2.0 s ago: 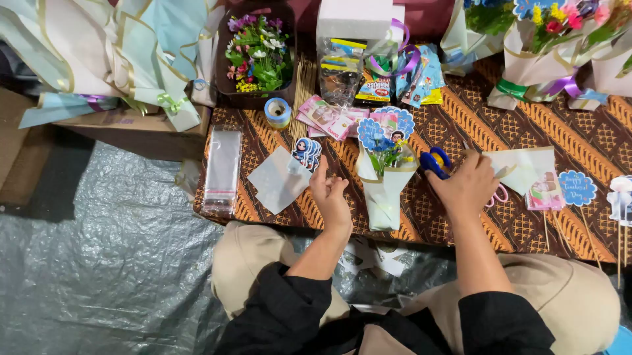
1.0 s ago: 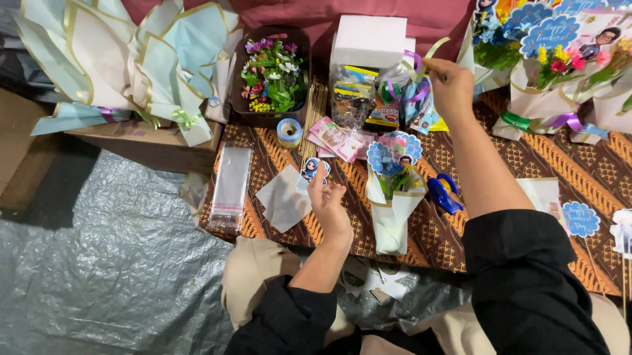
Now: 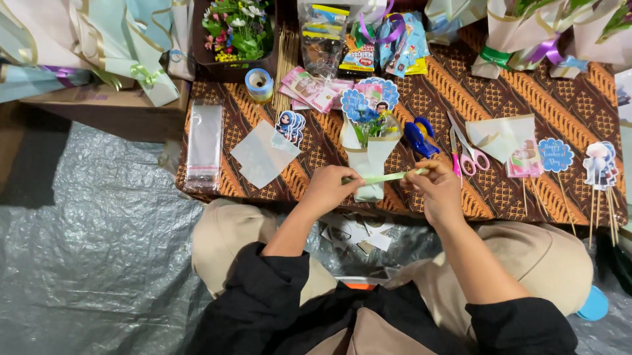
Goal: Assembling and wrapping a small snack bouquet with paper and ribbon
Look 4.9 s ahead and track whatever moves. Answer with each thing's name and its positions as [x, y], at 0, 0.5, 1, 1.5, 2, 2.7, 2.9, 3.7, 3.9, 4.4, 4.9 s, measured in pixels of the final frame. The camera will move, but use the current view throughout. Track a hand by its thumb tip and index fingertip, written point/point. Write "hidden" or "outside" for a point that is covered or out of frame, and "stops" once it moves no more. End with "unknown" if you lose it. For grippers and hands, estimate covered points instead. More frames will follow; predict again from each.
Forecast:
short light green ribbon piece: [385, 177] [378, 173] [387, 170] [376, 176] [365, 216] hidden hidden hidden hidden [369, 191] [364, 183]
left hand: [360, 184]/[363, 188] [350, 173]/[352, 176] [349, 170]/[352, 167] [346, 175]/[347, 176] [353, 175]/[353, 174] [329, 165]/[333, 162] [312, 154]/[319, 151] [304, 126]/[313, 121] [319, 142]/[327, 141] [361, 189]/[364, 191] [352, 173]/[351, 180]
right hand: [408, 175]/[416, 165] [404, 175]/[418, 159] [409, 170]/[431, 142] [401, 176]/[410, 163] [395, 179]/[399, 174] [340, 245]/[340, 243] [329, 244]/[325, 245] [312, 216]/[305, 215] [312, 231]/[306, 231] [369, 200]/[373, 200] [380, 185]/[383, 182]

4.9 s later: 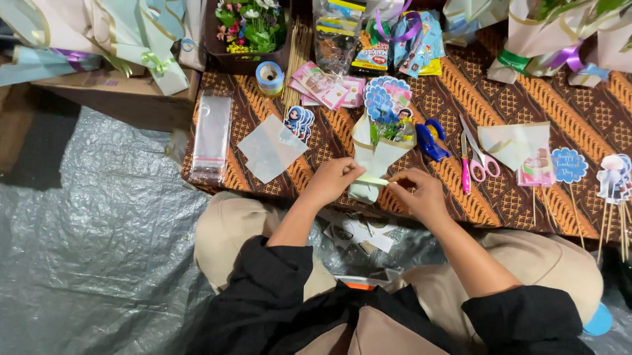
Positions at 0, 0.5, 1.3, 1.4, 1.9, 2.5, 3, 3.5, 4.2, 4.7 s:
short light green ribbon piece: [372, 180] [379, 168] [370, 176] [371, 179] [383, 176] [383, 180] [385, 177] [382, 177] stops
left hand: [362, 169]/[360, 177] [353, 163]/[354, 165] [338, 164]/[339, 158] [347, 162]/[352, 158] [369, 175]/[366, 169] [362, 176]/[365, 171] [365, 173]/[367, 170] [367, 175]/[370, 172] [365, 173]/[366, 172] [363, 170]/[365, 168]
right hand: [389, 184]/[392, 180] [407, 177]/[410, 168] [399, 182]/[398, 176] [395, 182]/[395, 178] [401, 174]/[401, 170] [405, 177]/[405, 170] [396, 179]/[397, 171] stops

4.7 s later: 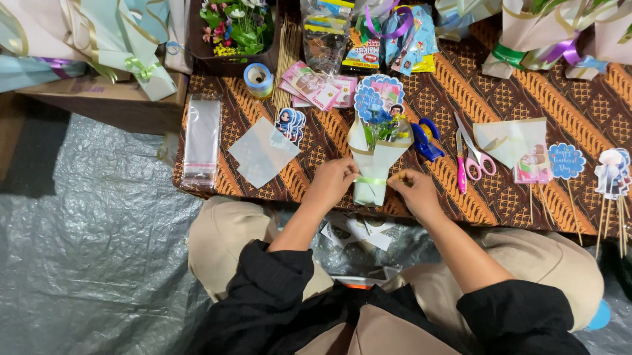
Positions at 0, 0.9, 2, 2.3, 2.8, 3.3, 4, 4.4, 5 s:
short light green ribbon piece: [371, 180] [371, 181] [456, 143] stops
left hand: [355, 175]/[356, 173] [353, 178]/[357, 176] [356, 209]/[359, 198] [365, 202]/[360, 203] [367, 203]/[362, 208] [367, 201]/[363, 205] [369, 199]/[366, 204] [371, 201]/[369, 205] [374, 205]/[370, 208]
right hand: [390, 181]/[389, 179] [389, 184]/[389, 181] [411, 187]/[412, 186] [366, 216]/[366, 214] [370, 212]/[368, 212] [371, 206]/[368, 206] [386, 206]/[387, 206] [386, 207]/[386, 207] [388, 211]/[389, 211]

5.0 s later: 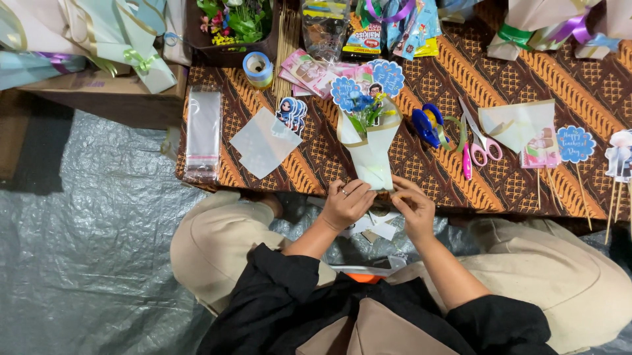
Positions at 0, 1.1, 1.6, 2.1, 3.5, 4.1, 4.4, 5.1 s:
left hand: [376, 192]/[372, 194] [371, 191]/[372, 189] [373, 189]/[370, 189] [370, 188]/[374, 190] [374, 187]/[373, 192] [376, 186]/[374, 190] [375, 186]/[373, 188] [356, 179]/[350, 170]
right hand: [391, 197]/[391, 197] [384, 210]/[383, 215] [385, 203]/[381, 205] [382, 198]/[384, 199] [382, 191]/[387, 194] [387, 189]/[397, 191] [394, 193]/[400, 189] [391, 196]/[386, 175]

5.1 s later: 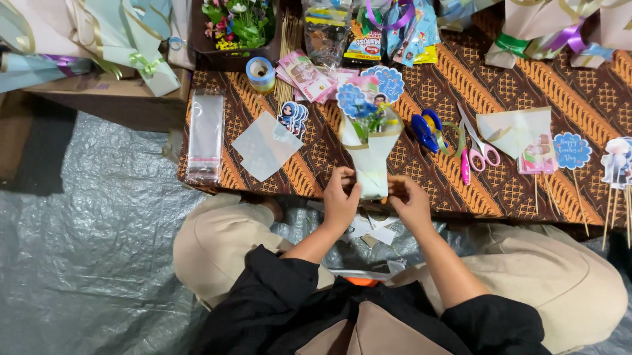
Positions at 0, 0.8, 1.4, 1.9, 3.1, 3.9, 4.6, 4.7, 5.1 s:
blue tape roll: [260, 70] [257, 66] [225, 88] hidden [235, 95] stops
orange spool of light green ribbon: hidden hidden [259, 74] [260, 74] [394, 183] [386, 179] [379, 185] [379, 185] [386, 178]
left hand: [357, 183]/[351, 174] [268, 87]/[261, 71] [237, 93]/[233, 97] [265, 93]/[258, 77] [372, 194]/[388, 182] [373, 196]/[385, 183] [372, 197]/[376, 188] [370, 196]/[376, 190] [378, 193]/[388, 179]
right hand: [391, 200]/[387, 179] [422, 164]/[426, 152] [427, 147]/[430, 134] [417, 152]/[422, 140] [400, 203]/[412, 166] [402, 179]/[402, 179] [398, 183]/[390, 187] [397, 185]/[389, 188] [405, 177]/[399, 175]

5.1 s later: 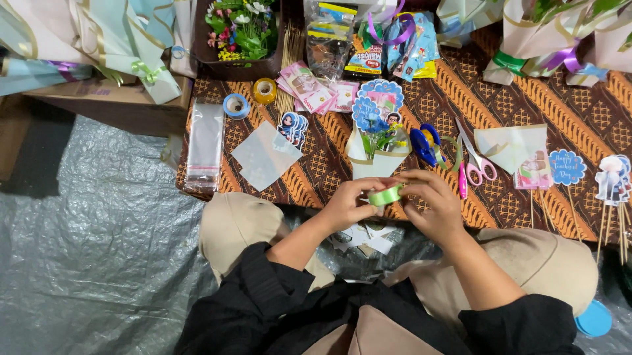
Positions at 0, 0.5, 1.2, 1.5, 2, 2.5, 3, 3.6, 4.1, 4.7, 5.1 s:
orange spool of light green ribbon: [385, 194] [383, 184] [388, 184] [386, 187] [370, 187] [369, 190] [368, 193] [353, 190] hidden hidden hidden
left hand: [377, 209]/[387, 195] [389, 199]/[384, 187] [383, 203]/[384, 188] [392, 203]/[381, 189] [382, 202]/[369, 192] [382, 204]/[368, 201] [379, 208]/[367, 203] [362, 199]/[343, 199] [337, 194]/[317, 198] stops
right hand: [404, 194]/[398, 192] [390, 199]/[401, 189] [399, 197]/[403, 200] [407, 196]/[417, 198] [449, 178]/[462, 177] [497, 157]/[516, 158] [560, 153]/[588, 154] [563, 159]/[588, 148] [486, 190]/[494, 179] [481, 198]/[483, 187] [481, 200]/[479, 189]

